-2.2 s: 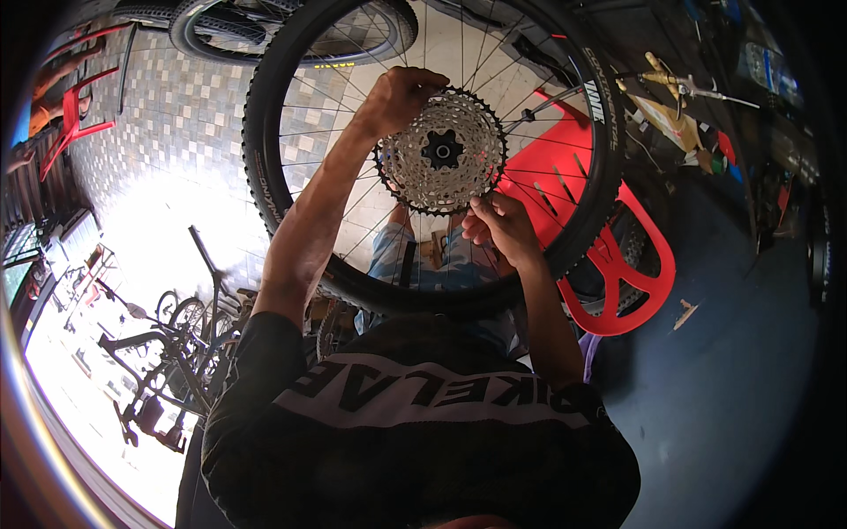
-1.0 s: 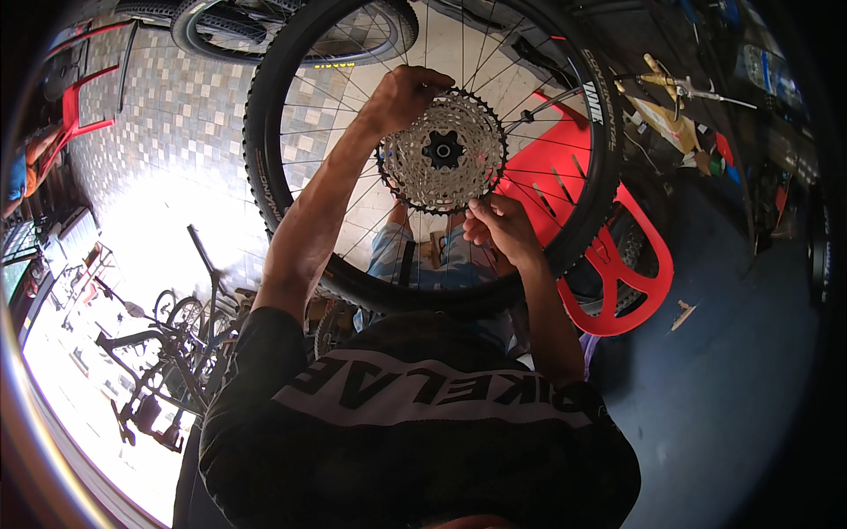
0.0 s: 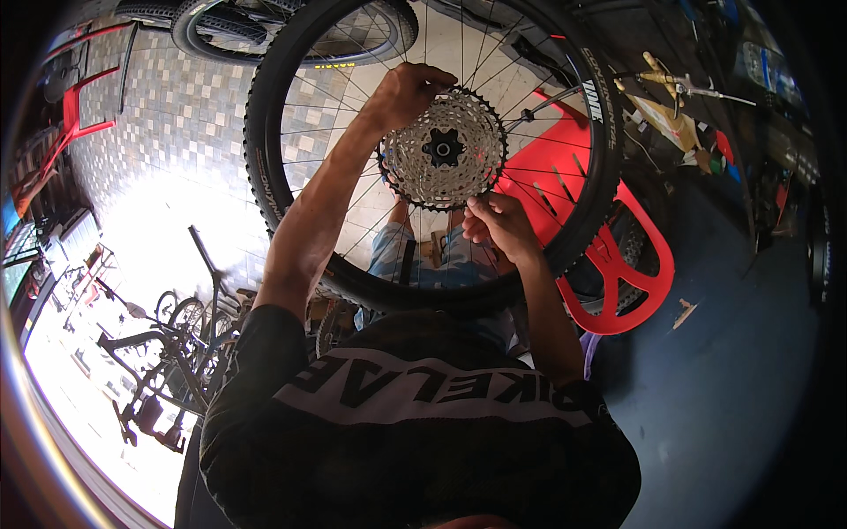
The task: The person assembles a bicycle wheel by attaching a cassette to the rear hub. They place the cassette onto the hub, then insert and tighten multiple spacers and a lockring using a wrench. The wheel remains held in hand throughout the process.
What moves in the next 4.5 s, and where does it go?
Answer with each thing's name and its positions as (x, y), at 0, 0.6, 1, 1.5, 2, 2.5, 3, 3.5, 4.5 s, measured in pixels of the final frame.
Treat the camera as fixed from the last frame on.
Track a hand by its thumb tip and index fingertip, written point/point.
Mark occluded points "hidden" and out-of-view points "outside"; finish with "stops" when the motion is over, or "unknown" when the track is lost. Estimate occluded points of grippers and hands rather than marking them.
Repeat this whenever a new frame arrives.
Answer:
bicycle wheel with black tire: (434, 142) (435, 141) (437, 139) (456, 137) (468, 137) (474, 136) (474, 135) (479, 135) (482, 140)
large silver cassette: (442, 148) (443, 148) (441, 145) (447, 147) (456, 151) (463, 153) stops
left hand: (437, 87)/(449, 80) (445, 84)/(460, 81) (426, 90)/(433, 65) (410, 145)/(399, 110) (393, 154)/(387, 134) (410, 153)/(405, 137) (413, 154)/(410, 142) (417, 160)/(416, 145) (420, 163)/(418, 149)
right hand: (471, 197)/(468, 213) (464, 201)/(459, 217) (479, 195)/(485, 215) (631, 95)/(629, 97) unknown

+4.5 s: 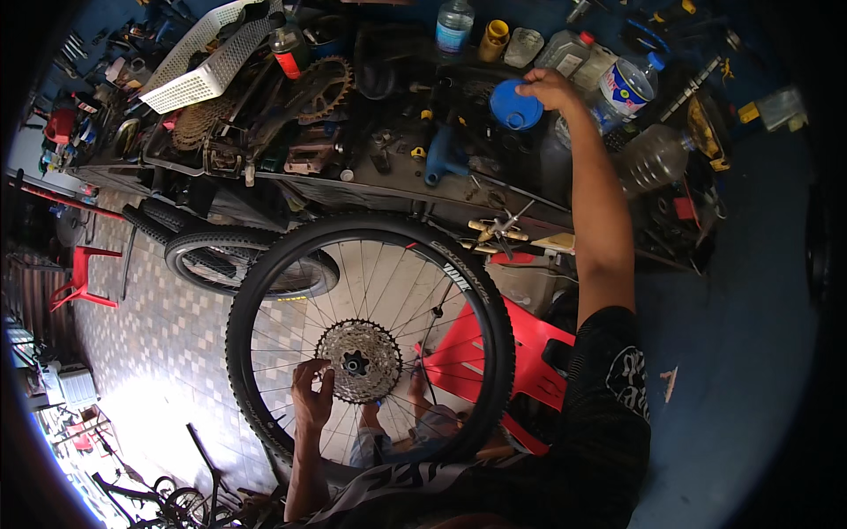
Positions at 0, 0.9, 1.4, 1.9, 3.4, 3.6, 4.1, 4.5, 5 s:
bicycle wheel with black tire: (369, 348) (372, 348) (370, 348) (368, 347) (352, 358) stops
round blue lid: (516, 104) (537, 101) (549, 100) stops
silver sprocket with cutouts: hidden hidden (482, 90) (479, 90) (358, 355) (353, 365) (331, 366) (334, 363) (342, 366)
left hand: (330, 372)/(327, 363) (334, 374)/(331, 364) (332, 375)/(328, 365) (330, 377)/(325, 366) (343, 354)/(351, 349) (337, 367)/(344, 361) (320, 364)/(331, 354) (320, 364)/(331, 354) (331, 368)/(334, 351)
right hand: (517, 89)/(527, 81) (521, 91)/(522, 87) (479, 104)/(480, 77) (482, 106)/(492, 76) (369, 349)/(367, 327) (378, 355)/(370, 343) (409, 331)/(409, 347) (390, 340)/(392, 353) (368, 359)/(358, 352)

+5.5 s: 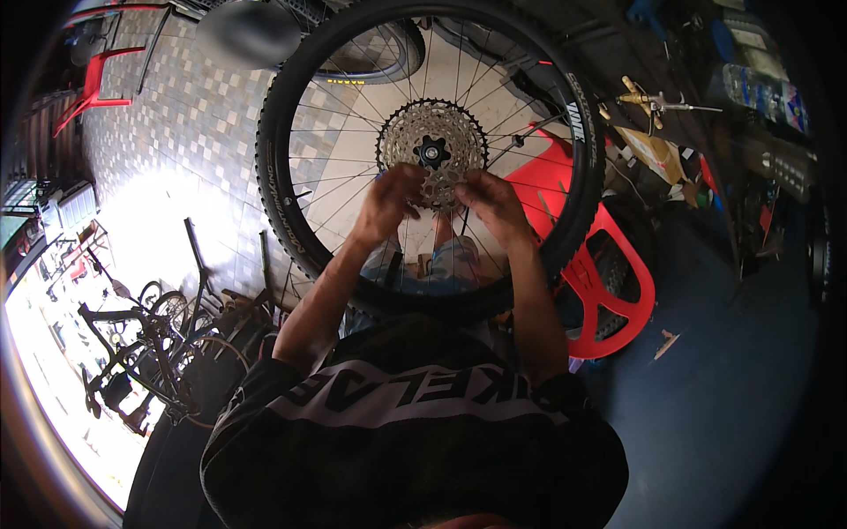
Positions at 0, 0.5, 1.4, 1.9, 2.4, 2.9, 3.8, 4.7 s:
silver sprocket with cutouts: (441, 193) (434, 148) (432, 149) stops
left hand: (416, 181)/(424, 173) (411, 145)/(416, 138) (410, 152)/(410, 136) (412, 155)/(411, 145) (412, 155)/(411, 137) (425, 175)/(425, 160) (429, 178)/(432, 131) (425, 175)/(428, 135)
right hand: (459, 188)/(454, 179) (454, 155)/(456, 138) (451, 152)/(452, 135) (450, 152)/(451, 137) (450, 151)/(451, 138) (456, 150)/(452, 144) (448, 146)/(455, 143) (501, 112)/(507, 109)

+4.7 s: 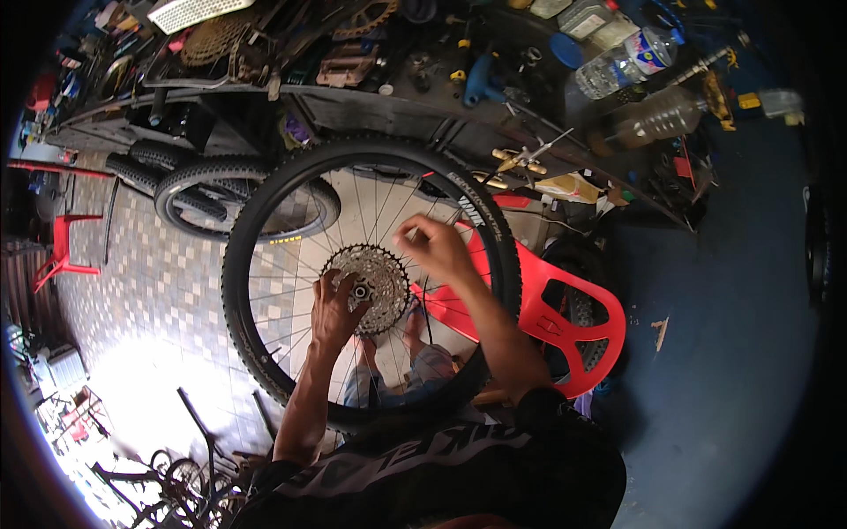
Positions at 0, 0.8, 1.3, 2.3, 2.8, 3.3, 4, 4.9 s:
small silver sprocket: hidden hidden hidden hidden hidden (410, 285) (394, 286) (362, 285)
thin spacer ring: hidden (540, 84) (484, 101) (363, 288) (363, 289) (363, 289) hidden hidden
left hand: (366, 308)/(356, 276) (365, 307)/(355, 276) (342, 282)/(332, 263) (368, 302)/(355, 279) (370, 302)/(359, 281) (367, 302)/(353, 276) (381, 303)/(376, 289) (343, 285)/(348, 285)
right hand: (399, 238)/(405, 233) (536, 83)/(541, 76) (497, 103)/(497, 87) (373, 281)/(375, 276) (391, 269)/(392, 267) (433, 240)/(380, 254) (424, 248)/(373, 254) (378, 281)/(370, 262)

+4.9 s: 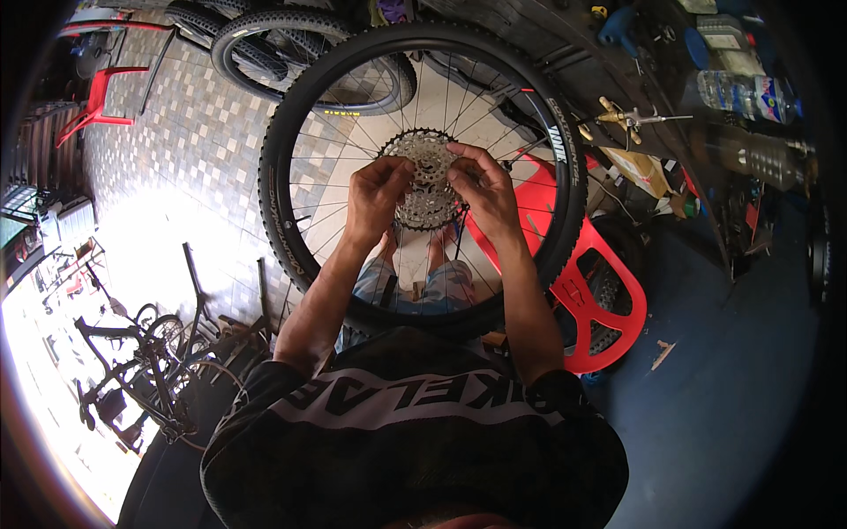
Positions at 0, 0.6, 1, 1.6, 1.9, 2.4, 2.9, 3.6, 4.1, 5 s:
left hand: (410, 165)/(413, 167) (404, 170)/(404, 165) (409, 178)/(403, 165) (411, 179)/(407, 168) (412, 194)/(418, 188) (420, 201)/(416, 175) (419, 199)/(413, 165) (418, 198)/(415, 169) (422, 194)/(412, 165) (413, 172)/(408, 177)
right hand: (450, 173)/(447, 151) (442, 178)/(439, 157) (440, 181)/(436, 160) (442, 178)/(437, 160) (443, 176)/(439, 157) (443, 183)/(438, 166) (444, 181)/(443, 166) (442, 180)/(441, 168) (450, 186)/(452, 153) (674, 41)/(668, 27)

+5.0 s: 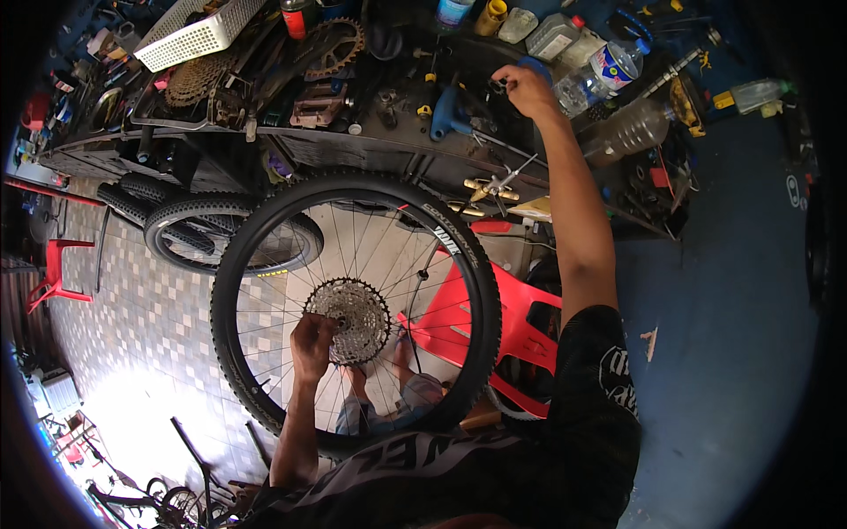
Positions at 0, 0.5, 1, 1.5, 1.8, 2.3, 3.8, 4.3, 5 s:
smaller silver sprocket: hidden hidden hidden (312, 330) (315, 329) (316, 328) (338, 315) (344, 318) (346, 320)
thin spacer ring: (500, 86) (481, 92) (501, 69) (344, 320) (347, 320) (345, 321) hidden hidden hidden
left hand: (332, 320)/(331, 326) (331, 322)/(330, 326) (321, 328)/(323, 330) (304, 334)/(307, 338) (305, 334)/(309, 337) (310, 332)/(312, 336) (333, 330)/(331, 324) (335, 324)/(331, 317) (331, 323)/(331, 315)
right hand: (506, 86)/(496, 76) (485, 103)/(477, 91) (502, 68)/(500, 67) (354, 321)/(350, 316) (361, 331)/(351, 329) (358, 335)/(352, 322) (353, 308)/(351, 296) (352, 317)/(345, 307) (358, 313)/(352, 304)

